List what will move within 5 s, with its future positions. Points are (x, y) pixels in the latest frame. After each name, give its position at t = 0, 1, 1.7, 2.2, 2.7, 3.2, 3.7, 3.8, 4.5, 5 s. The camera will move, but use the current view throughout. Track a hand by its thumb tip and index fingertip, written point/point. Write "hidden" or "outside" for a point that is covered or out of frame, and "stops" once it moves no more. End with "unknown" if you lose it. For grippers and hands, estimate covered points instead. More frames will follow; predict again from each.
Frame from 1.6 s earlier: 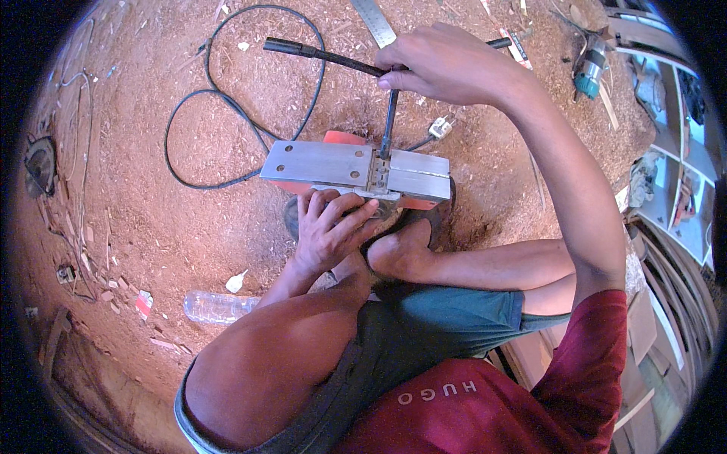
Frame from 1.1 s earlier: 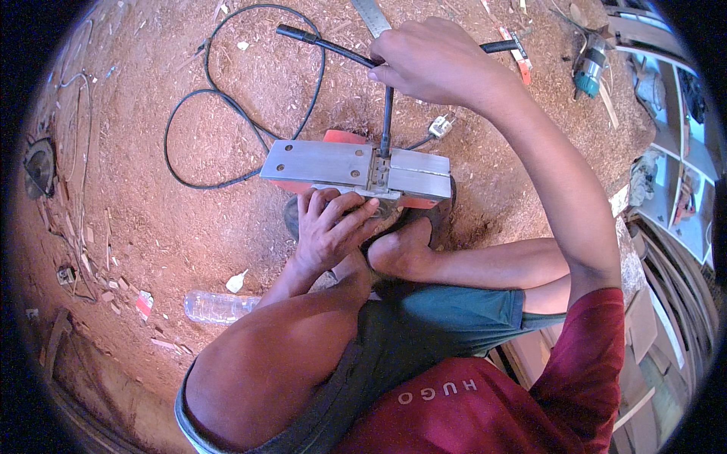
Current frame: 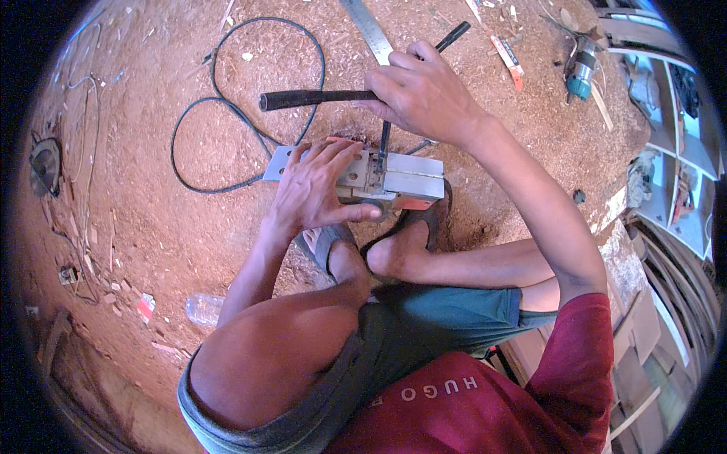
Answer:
right hand: (366, 107)/(373, 85) (372, 87)/(378, 76) (373, 97)/(372, 83) (375, 124)/(370, 104) (377, 132)/(365, 107) (368, 114)/(360, 94) (379, 100)/(370, 83) (382, 99)/(372, 81) (383, 96)/(375, 83) (380, 90)/(365, 71)

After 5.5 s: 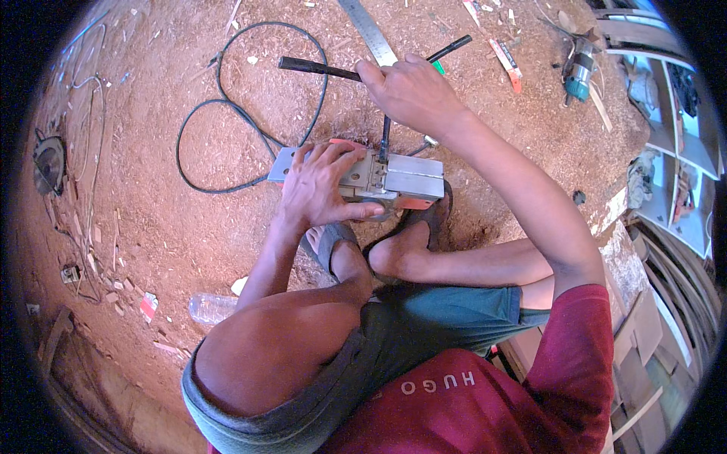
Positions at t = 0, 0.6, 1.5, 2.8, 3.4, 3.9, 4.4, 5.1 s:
black Y-shaped socket wrench: (389, 83) (404, 80) (385, 108) (407, 90) (399, 98) (400, 87) (396, 82) (396, 101)
right hand: (375, 84)/(367, 68) (385, 82)/(377, 60) (365, 117)/(350, 98) (388, 95)/(377, 71) (386, 111)/(376, 93) (382, 93)/(379, 75) (381, 93)/(377, 70) (380, 112)/(370, 94)

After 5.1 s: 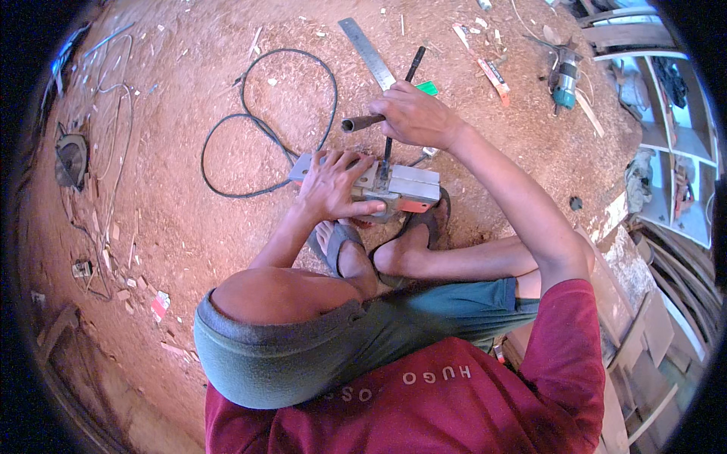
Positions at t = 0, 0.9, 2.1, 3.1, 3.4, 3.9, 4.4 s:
right hand: (380, 125)/(371, 108) (382, 120)/(366, 106) (380, 121)/(370, 100) (369, 117)/(369, 97) (382, 111)/(379, 96) (378, 107)/(380, 94) (381, 117)/(370, 97)

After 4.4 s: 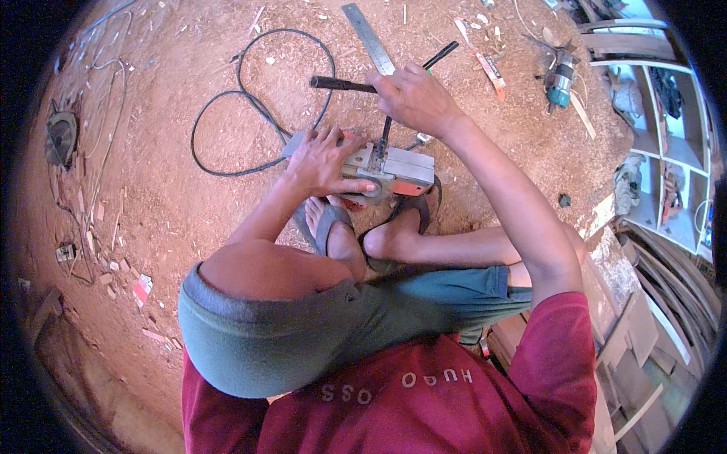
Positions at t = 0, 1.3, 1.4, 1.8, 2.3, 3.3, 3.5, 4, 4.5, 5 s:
right hand: (380, 98)/(372, 76) (382, 96)/(386, 81) (382, 97)/(386, 81) (388, 94)/(384, 75) (386, 99)/(383, 81) (385, 91)/(390, 76) (382, 89)/(386, 73) (382, 103)/(378, 86) (380, 110)/(376, 92) (379, 97)/(379, 78)

